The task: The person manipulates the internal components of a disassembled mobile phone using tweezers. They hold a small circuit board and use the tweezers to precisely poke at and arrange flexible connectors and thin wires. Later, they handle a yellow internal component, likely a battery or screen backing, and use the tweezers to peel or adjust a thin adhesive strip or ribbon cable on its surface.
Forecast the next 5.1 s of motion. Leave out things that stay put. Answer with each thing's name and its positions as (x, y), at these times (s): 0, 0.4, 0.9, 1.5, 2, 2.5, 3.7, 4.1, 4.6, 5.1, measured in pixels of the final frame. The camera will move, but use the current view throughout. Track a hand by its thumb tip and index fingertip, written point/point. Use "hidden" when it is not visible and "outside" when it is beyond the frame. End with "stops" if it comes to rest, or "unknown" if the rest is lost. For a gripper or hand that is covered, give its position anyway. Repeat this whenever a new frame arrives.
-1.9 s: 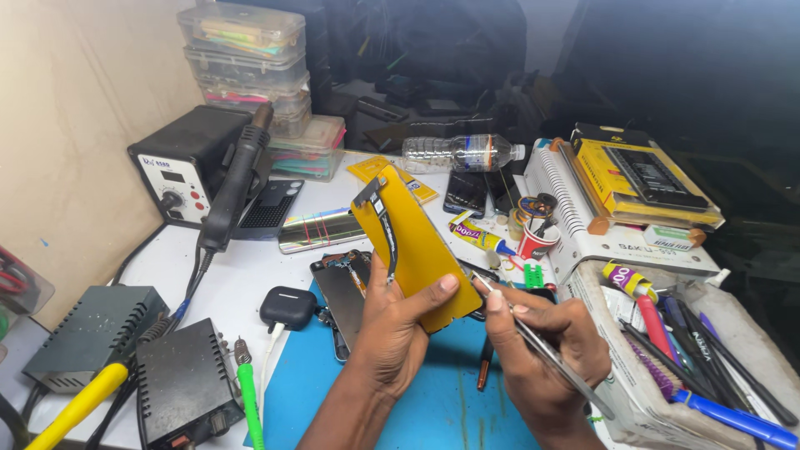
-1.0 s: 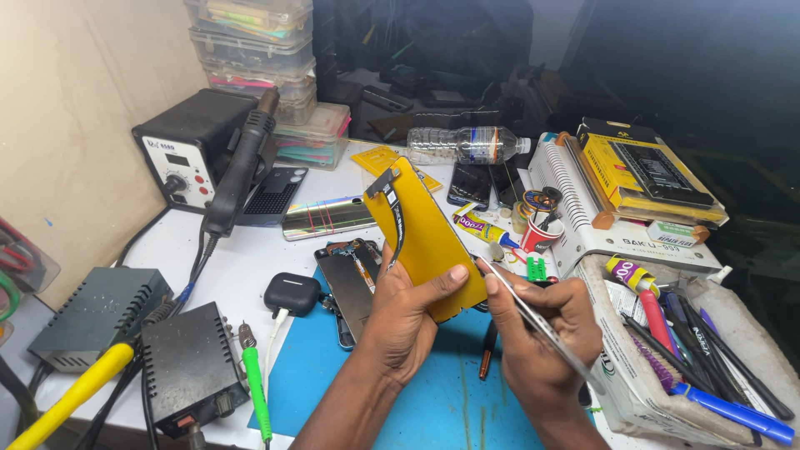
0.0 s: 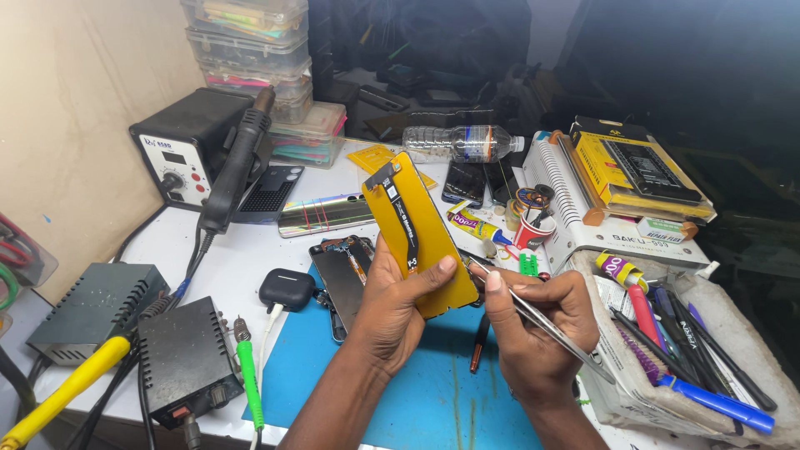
yellow-backed phone display panel: (419, 235) (437, 245) (438, 244) (445, 248) (446, 246) (436, 260) (438, 262) (440, 262) (425, 264) (425, 266)
metal tweezers: (535, 314) (536, 313) (537, 314) (541, 310) (548, 310) (540, 317) (535, 304) (536, 304) (523, 314) (518, 313)
left hand: (452, 261)/(423, 213) (469, 277)/(440, 220) (469, 281)/(438, 220) (479, 293)/(450, 227) (324, 238)/(447, 223) (460, 268)/(458, 249) (458, 267)/(455, 248) (460, 264)/(459, 250) (436, 249)/(447, 239) (437, 253)/(446, 244)
right hand: (495, 284)/(523, 293) (494, 279)/(523, 287) (500, 277)/(529, 288) (504, 274)/(533, 283) (510, 273)/(539, 281) (500, 280)/(528, 290) (498, 274)/(524, 282) (491, 272)/(521, 274) (485, 287)/(496, 277) (481, 288)/(492, 279)

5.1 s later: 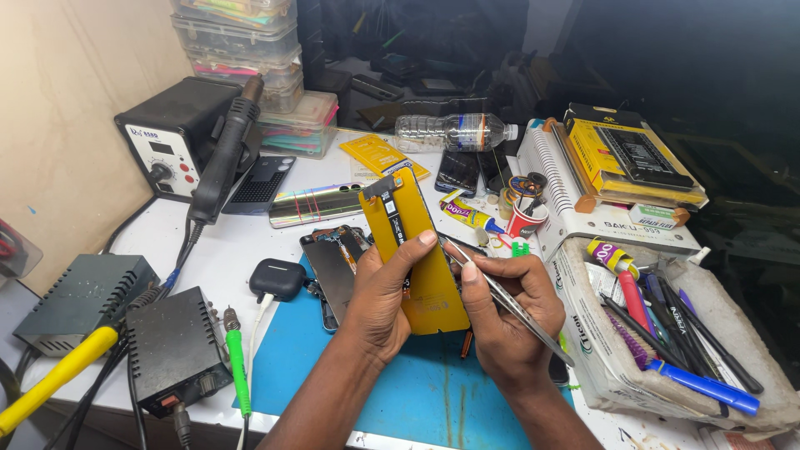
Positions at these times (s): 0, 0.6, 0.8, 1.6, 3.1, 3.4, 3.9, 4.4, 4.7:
yellow-backed phone display panel: (414, 252) (422, 258) (432, 266) (461, 290) (454, 273) (457, 283) (461, 272) (474, 255) (475, 251)
metal tweezers: (506, 299) (498, 293) (511, 288) (588, 277) (582, 252) (549, 246) (599, 212) (631, 220) (606, 240)
left hand: (425, 240)/(435, 231) (445, 248)/(446, 238) (456, 258)/(458, 244) (490, 290)/(481, 281) (481, 274)/(461, 266) (483, 280)/(466, 272) (480, 219)/(478, 222) (488, 234)/(478, 233) (494, 244)/(479, 242)
right hand: (470, 274)/(481, 265) (465, 263)/(476, 255) (478, 260)/(491, 252) (562, 233)/(578, 231) (558, 231)/(544, 242) (500, 243)/(501, 237) (548, 218)/(538, 215) (569, 222)/(599, 207) (568, 227)/(607, 215)

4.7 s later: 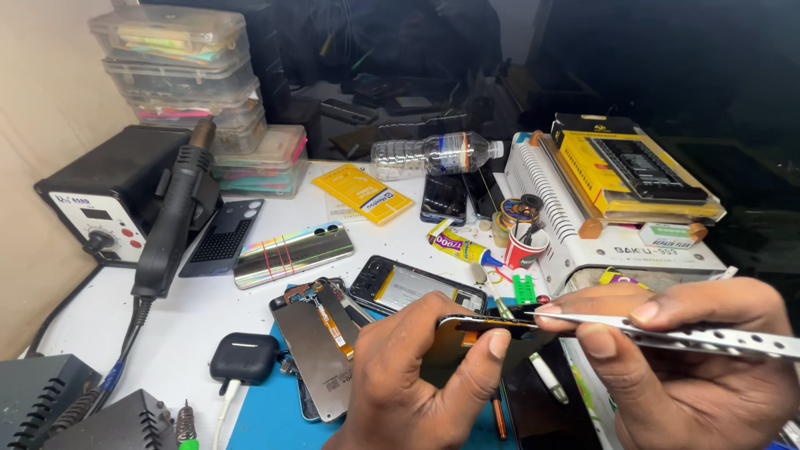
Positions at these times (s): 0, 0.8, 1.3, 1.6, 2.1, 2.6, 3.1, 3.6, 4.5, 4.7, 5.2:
yellow-backed phone display panel: (475, 349) (479, 352) (484, 353) (481, 352) (473, 386) (476, 403) (472, 399) (470, 395) (479, 356) (481, 356) (488, 364)
metal tweezers: (662, 333) (656, 346) (642, 333) (659, 334) (621, 307) (618, 322) (618, 323) (626, 319) (586, 319) (575, 320) (649, 285)
left hand: (500, 340)/(480, 331) (507, 345)/(480, 340) (509, 345)/(490, 331) (497, 336)/(485, 327) (491, 330)/(495, 299) (496, 341)/(496, 327) (500, 340)/(497, 321) (492, 336)/(491, 324) (509, 361)/(475, 343) (511, 362)/(483, 341) (506, 358)/(472, 343)
right hand: (602, 311)/(658, 294) (586, 321)/(618, 304) (558, 318)/(616, 304) (569, 315)/(626, 307) (539, 299)/(582, 291) (541, 312)/(579, 308) (554, 310)/(587, 305) (575, 304)/(607, 301) (534, 338)/(538, 312) (535, 340)/(540, 315) (593, 309)/(589, 320)

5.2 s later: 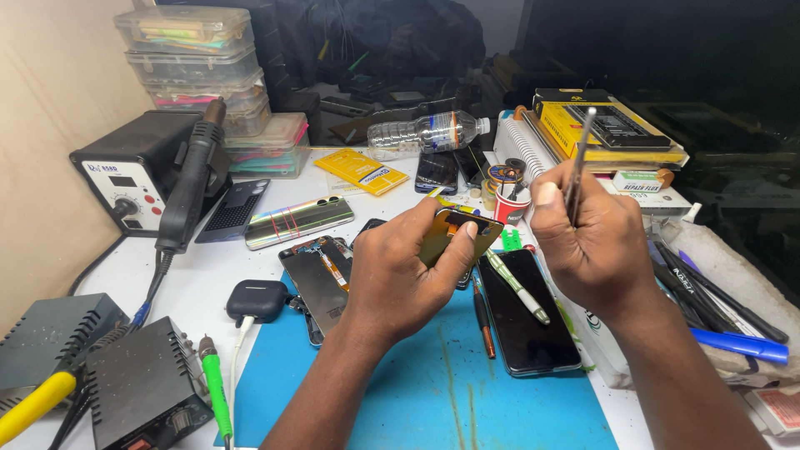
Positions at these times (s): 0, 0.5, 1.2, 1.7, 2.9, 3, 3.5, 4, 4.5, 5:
yellow-backed phone display panel: (459, 240) (458, 247) (460, 167) (376, 198) (385, 196) (386, 195) (388, 195) (396, 198) (396, 197) (410, 202)
metal tweezers: (578, 169) (543, 198) (596, 199) (512, 223) (605, 200) (599, 200) stops
left hand: (471, 230)/(446, 228) (472, 240)/(455, 224) (448, 201)/(477, 215) (426, 197)/(414, 165) (437, 214)/(430, 179) (437, 215)/(430, 180) (441, 218)/(433, 184) (451, 224)/(444, 188) (451, 226)/(444, 188) (465, 236)/(453, 204)
right hand: (537, 193)/(539, 209) (496, 227)/(494, 219) (562, 172)/(545, 181) (473, 233)/(468, 233) (541, 199)/(583, 181) (538, 202)/(580, 183) (530, 204)/(570, 185) stops

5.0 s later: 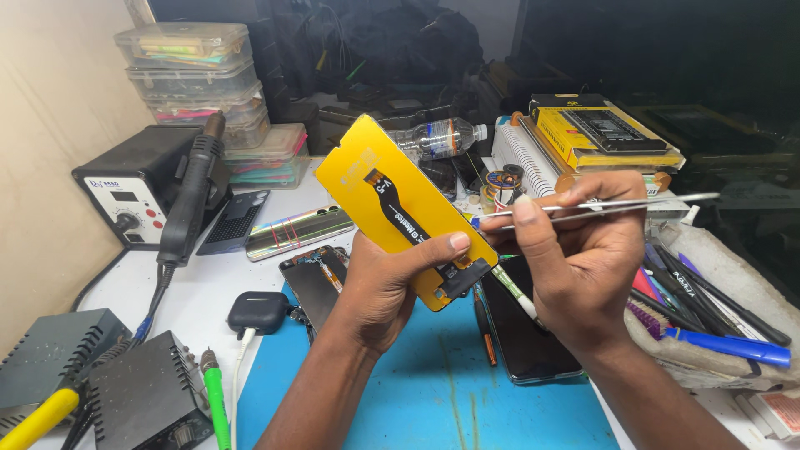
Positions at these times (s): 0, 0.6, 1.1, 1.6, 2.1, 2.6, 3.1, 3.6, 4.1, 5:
metal tweezers: (592, 207) (583, 219) (580, 230) (573, 238) (540, 257) (523, 280) (525, 275) (537, 280) (528, 267) hidden
left hand: (460, 244)/(448, 212) (463, 250)/(453, 215) (460, 248)/(449, 212) (456, 242)/(450, 214) (442, 229)/(444, 209) (435, 225)/(438, 206) (450, 238)/(451, 215) (440, 229)/(439, 209) (440, 229)/(440, 208) (450, 236)/(439, 221)
right hand: (526, 208)/(566, 196) (517, 216)/(564, 202) (513, 223)/(561, 209) (512, 224)/(560, 217) (491, 243)/(530, 237) (484, 255)/(508, 255) (487, 248)/(509, 250) (494, 249)/(520, 248) (487, 241)/(509, 242) (507, 206)/(491, 201)

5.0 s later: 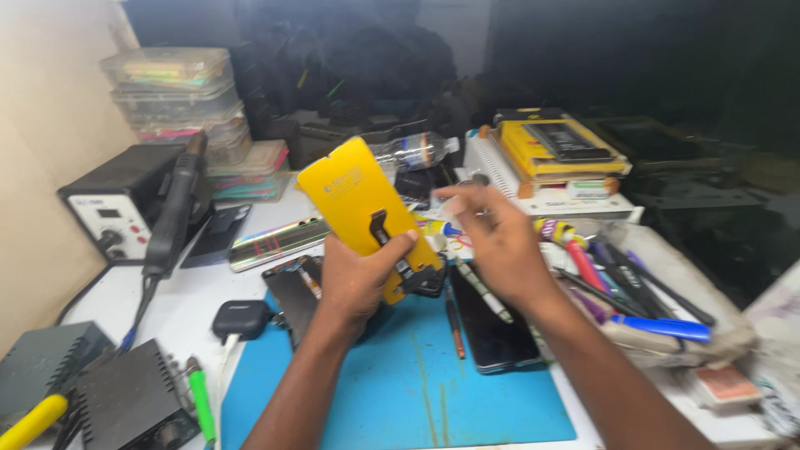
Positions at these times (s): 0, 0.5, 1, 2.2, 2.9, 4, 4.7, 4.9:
yellow-backed phone display panel: (370, 220) (273, 284) (340, 222) (357, 218) (362, 224) (377, 231) stops
metal tweezers: hidden hidden hidden (491, 251) (485, 247) (479, 259) stops
left hand: (412, 236)/(405, 223) (320, 300)/(305, 280) (381, 231)/(366, 205) (379, 223)/(384, 213) (383, 227)/(392, 220) (394, 231)/(405, 218) (389, 226)/(409, 224) (393, 228)/(410, 222)
right hand: (460, 207)/(448, 204) (343, 285)/(345, 276) (461, 230)/(457, 223) (436, 238)/(448, 221) (435, 235)/(458, 232) (435, 236)/(460, 234) stops

